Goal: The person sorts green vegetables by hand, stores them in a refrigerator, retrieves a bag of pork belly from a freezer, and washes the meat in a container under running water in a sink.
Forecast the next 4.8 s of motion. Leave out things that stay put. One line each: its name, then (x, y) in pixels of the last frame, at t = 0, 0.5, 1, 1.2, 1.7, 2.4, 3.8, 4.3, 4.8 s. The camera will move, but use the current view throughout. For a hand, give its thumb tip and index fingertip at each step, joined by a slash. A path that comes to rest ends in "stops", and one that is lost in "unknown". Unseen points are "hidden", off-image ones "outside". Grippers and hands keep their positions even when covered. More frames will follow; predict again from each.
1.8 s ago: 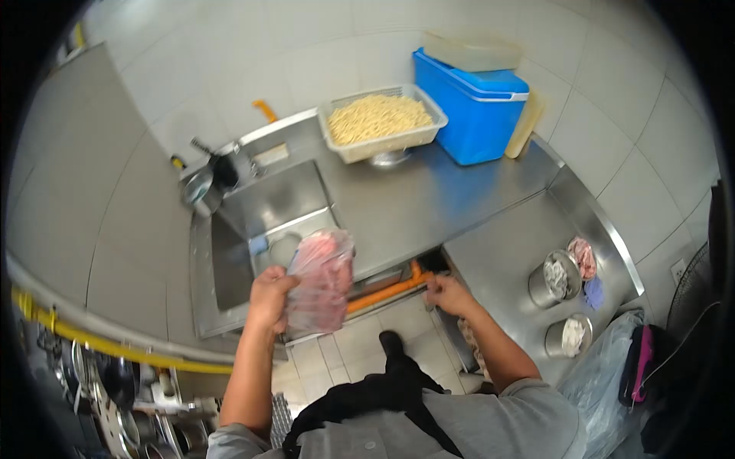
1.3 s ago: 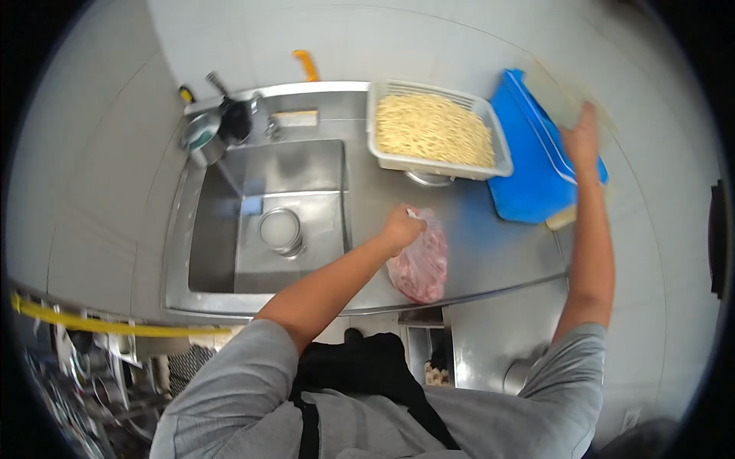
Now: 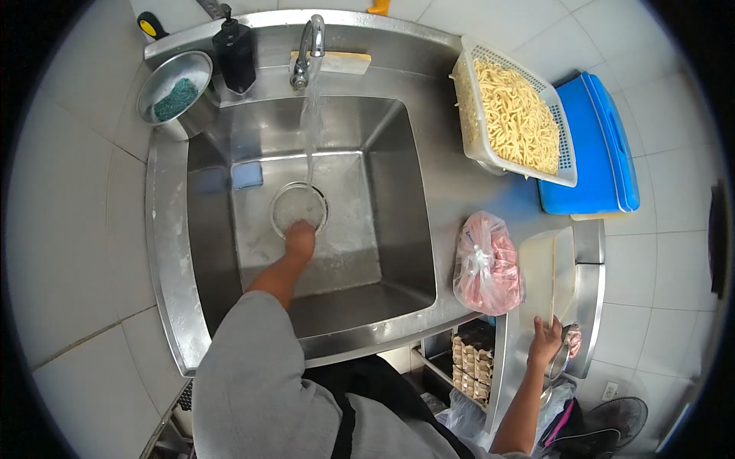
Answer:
clear plastic bag: (487, 264) (487, 264) (487, 264) (487, 264) (458, 257) (449, 262) (475, 207) (467, 211) (461, 206)
slab of pork belly: (490, 269) (490, 269) (490, 269) (490, 269) (462, 264) (450, 272) (477, 224) (463, 216) (454, 210)
translucent rectangular plastic container: (548, 279) (549, 269) (552, 270) (548, 264) (541, 266) stops
round metal sink strainer: (299, 209) (279, 194) (289, 217) stops
handful of red meat trimmings: hidden hidden hidden hidden hidden hidden (512, 231) (491, 224) (483, 207)
left hand: (310, 229)/(307, 225) (284, 222)/(284, 223) (294, 252)/(292, 241) (353, 244)/(336, 238) (444, 240)/(447, 237) (453, 254)/(450, 256) (504, 266)/(500, 260) (468, 267)/(474, 230) (459, 255)/(457, 201)
right hand: (536, 320)/(548, 314) (497, 325)/(524, 306) (527, 304)/(542, 291) (519, 301)/(519, 293) (514, 300)/(524, 283) (502, 223)/(504, 218) (554, 206)/(549, 207) (511, 230)/(520, 206) (470, 255)/(472, 203)

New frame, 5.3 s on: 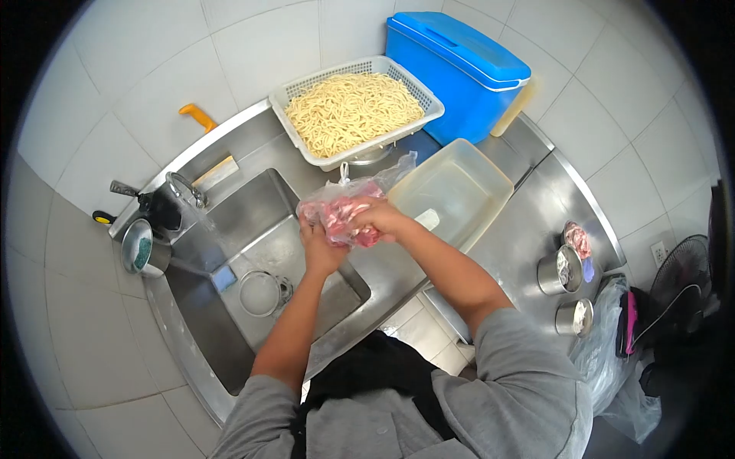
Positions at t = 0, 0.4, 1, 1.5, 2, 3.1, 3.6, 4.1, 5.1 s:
clear plastic bag: (348, 204) (348, 210) (343, 210) (338, 210) (337, 206) (323, 248) (327, 236) (339, 240) (315, 266)
slab of pork belly: (339, 215) (342, 213) (339, 214) (334, 214) (336, 208) (331, 247) (344, 236) (364, 233) (450, 192)
handful of red meat trimmings: (366, 229) (462, 184) (422, 205) stops
left hand: (349, 247)/(323, 211) (347, 245)/(321, 212) (340, 248)/(315, 210) (337, 249)/(317, 206) (322, 252)/(315, 226) (308, 267)/(316, 261) (293, 239)/(312, 238) (301, 236)/(309, 234) (294, 250)/(300, 253)
right hand: (352, 225)/(345, 206) (458, 183)/(450, 169) (386, 241)/(383, 238) (357, 215)/(360, 205) (326, 245)/(327, 227) (338, 222)/(348, 210) (348, 216)/(346, 207) (346, 229)/(343, 217) (431, 196)/(434, 177)

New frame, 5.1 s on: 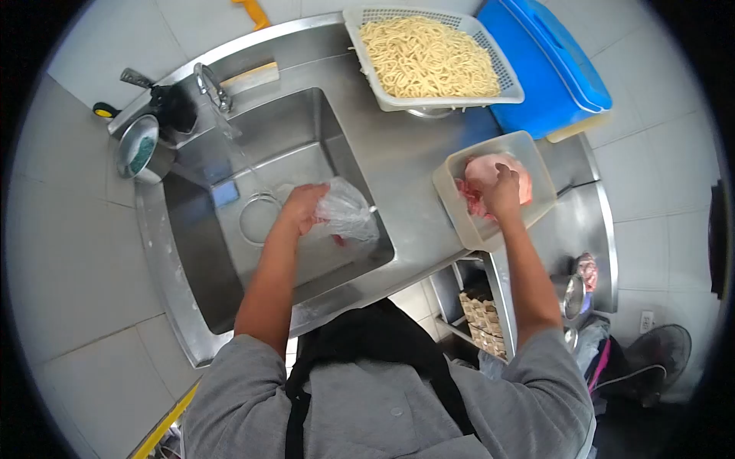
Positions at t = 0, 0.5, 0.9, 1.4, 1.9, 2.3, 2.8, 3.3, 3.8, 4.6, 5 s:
clear plastic bag: (345, 211) (382, 190) (421, 234) (465, 283) (478, 392) (468, 389) hidden hidden hidden hidden hidden
slab of pork belly: (501, 180) (493, 183) (493, 183) (493, 183) (493, 183) (493, 183) (493, 183) (493, 183) (493, 183) (316, 209) (253, 221)
translucent rectangular plastic container: (495, 189) (495, 189) (495, 189) (495, 189) (495, 189) (495, 189) (495, 189) (495, 189) (474, 190) (303, 217) (262, 221)
handful of red meat trimmings: (471, 197) (471, 197) (471, 197) (471, 197) (471, 197) (471, 197) (471, 197) (471, 197) (471, 197) (287, 255) (254, 251)
small red meat scrap: (338, 240) (338, 240) (337, 242) (359, 109) (359, 109) (359, 109) (359, 109) (445, 149) hidden hidden hidden
left hand: (327, 188)/(330, 192) (339, 207)/(331, 199) (342, 254)/(342, 249) (443, 166)/(453, 164) (371, 239)/(368, 211) (276, 258)/(261, 244) (334, 114)/(336, 102) (449, 154)/(453, 144) (387, 220)/(366, 206) (232, 241)/(247, 230) (223, 253)/(230, 245)
right hand: (491, 180)/(501, 163) (405, 195)/(404, 180) (425, 255)/(431, 235) (471, 295)/(477, 288) (490, 401)/(483, 393) (476, 383)/(472, 387) (444, 332)/(455, 321) (460, 316)/(467, 305) (425, 219)/(429, 214) (379, 183)/(384, 174) (303, 179)/(307, 172)

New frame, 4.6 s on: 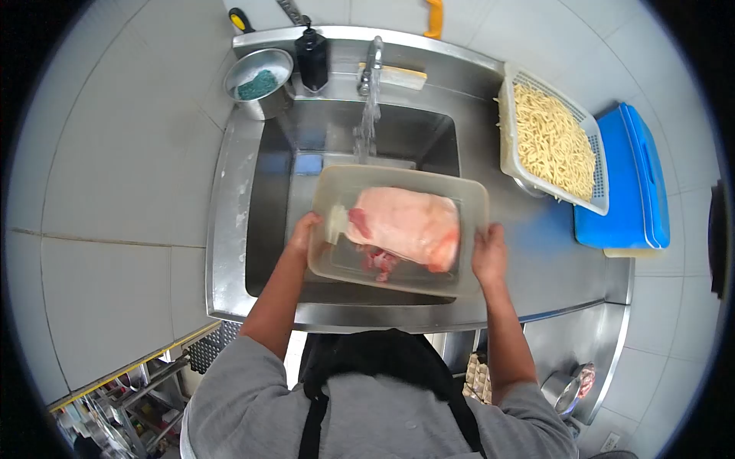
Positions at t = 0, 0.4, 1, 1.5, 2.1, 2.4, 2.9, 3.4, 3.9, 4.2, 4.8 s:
slab of pork belly: (405, 227) (328, 205) (333, 203) (341, 200) (337, 193) (338, 189) (339, 192) (338, 190) (334, 199) (334, 215) (347, 211)
translucent rectangular plastic container: (399, 231) (342, 211) (337, 193) stops
handful of red meat trimmings: (380, 262) (328, 237) (335, 225) stops
left hand: (318, 218)/(335, 214) (288, 220)/(297, 216) (321, 216)/(317, 179) (329, 212)/(318, 184) (326, 209)/(311, 188) (329, 210)/(312, 181) (331, 213)/(310, 180) (331, 212)/(313, 177) (327, 214)/(318, 187) (329, 208)/(330, 205) (337, 210)/(328, 191)
right hand: (480, 235)/(487, 229) (398, 192)/(404, 187) (352, 161)/(347, 156) (338, 189)/(345, 191) (346, 200)/(349, 189) (348, 191)/(354, 182) (350, 197)/(363, 180) (349, 194)/(369, 185) (343, 199)/(356, 170) (346, 177)/(369, 168) (361, 176)/(355, 173)

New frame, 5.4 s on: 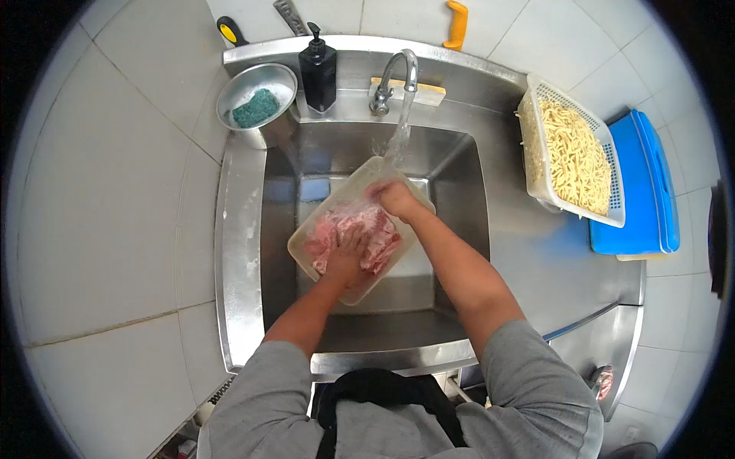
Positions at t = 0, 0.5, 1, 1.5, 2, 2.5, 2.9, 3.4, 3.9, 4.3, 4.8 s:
slab of pork belly: (358, 238) (357, 239) (361, 238) (364, 242) (360, 238) (361, 239) (359, 234) (362, 240) (372, 237) (373, 233) (382, 257)
translucent rectangular plastic container: (362, 229) (362, 229) (362, 229) (362, 229) (362, 229) (362, 229) (362, 229) (362, 229) (362, 229) (364, 230) (374, 248)
handful of red meat trimmings: (318, 242) (318, 242) (318, 242) (318, 242) (318, 242) (318, 242) (318, 242) (318, 242) (318, 242) (343, 205) (361, 238)
left hand: (367, 262)/(370, 233) (355, 267)/(323, 231) (340, 240)/(331, 224) (362, 230)/(353, 209) (353, 243)/(318, 229) (355, 211)/(346, 218) (357, 231)/(333, 206) (357, 226)/(339, 219) (359, 237)/(353, 228) (318, 267)/(300, 264) (313, 262)/(308, 260)
right hand: (376, 196)/(368, 194) (379, 226)/(380, 213) (373, 199)/(365, 195) (379, 193)/(373, 191) (369, 230)/(381, 219) (372, 211)/(375, 214) (375, 209)/(385, 198) (375, 217)/(385, 219) (391, 216)/(402, 221) (420, 187)/(422, 172) (439, 231)/(444, 232)

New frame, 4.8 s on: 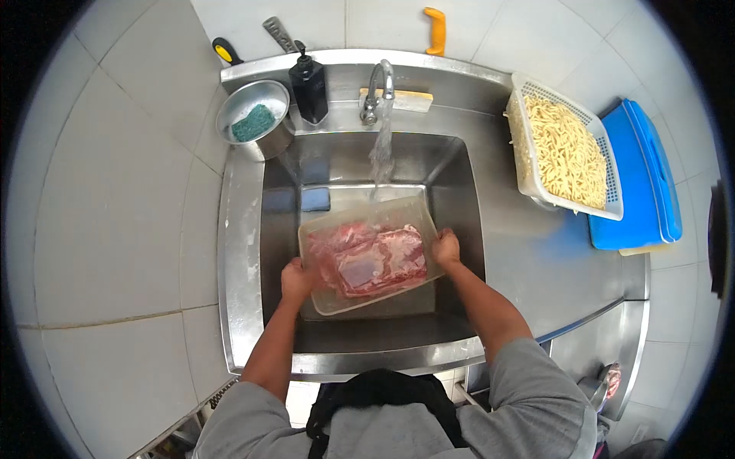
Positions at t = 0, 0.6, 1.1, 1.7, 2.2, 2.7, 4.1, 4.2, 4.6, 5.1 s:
slab of pork belly: (379, 262) (352, 232) (352, 223) (466, 268) (529, 292) (521, 278) (501, 284) (500, 283) (451, 278) (362, 248)
translucent rectangular plastic container: (370, 252) (334, 231) (335, 227) (449, 266) (523, 287) (527, 282) (516, 272) (514, 270) (468, 264) (378, 235)
handful of red meat trimmings: (348, 239) (316, 213) (297, 226) (492, 295) (587, 305) (559, 299) (557, 273) (546, 269) (504, 279) (364, 229)
left hand: (311, 267)/(307, 266) (253, 265)/(250, 265) (250, 262)/(246, 262) (354, 276)/(347, 272) (455, 273)/(443, 273) (456, 258)/(446, 261) (462, 273)/(464, 267) (457, 274)/(458, 267) (400, 261)/(416, 251) (302, 237)/(319, 229)
right hand: (435, 235)/(440, 235) (415, 189)/(421, 186) (423, 180)/(426, 177) (517, 249)/(523, 249) (554, 297)/(566, 272) (506, 295)/(523, 251) (569, 268)/(581, 258) (564, 276)/(571, 275) (533, 265)/(537, 270) (454, 233)/(460, 234)

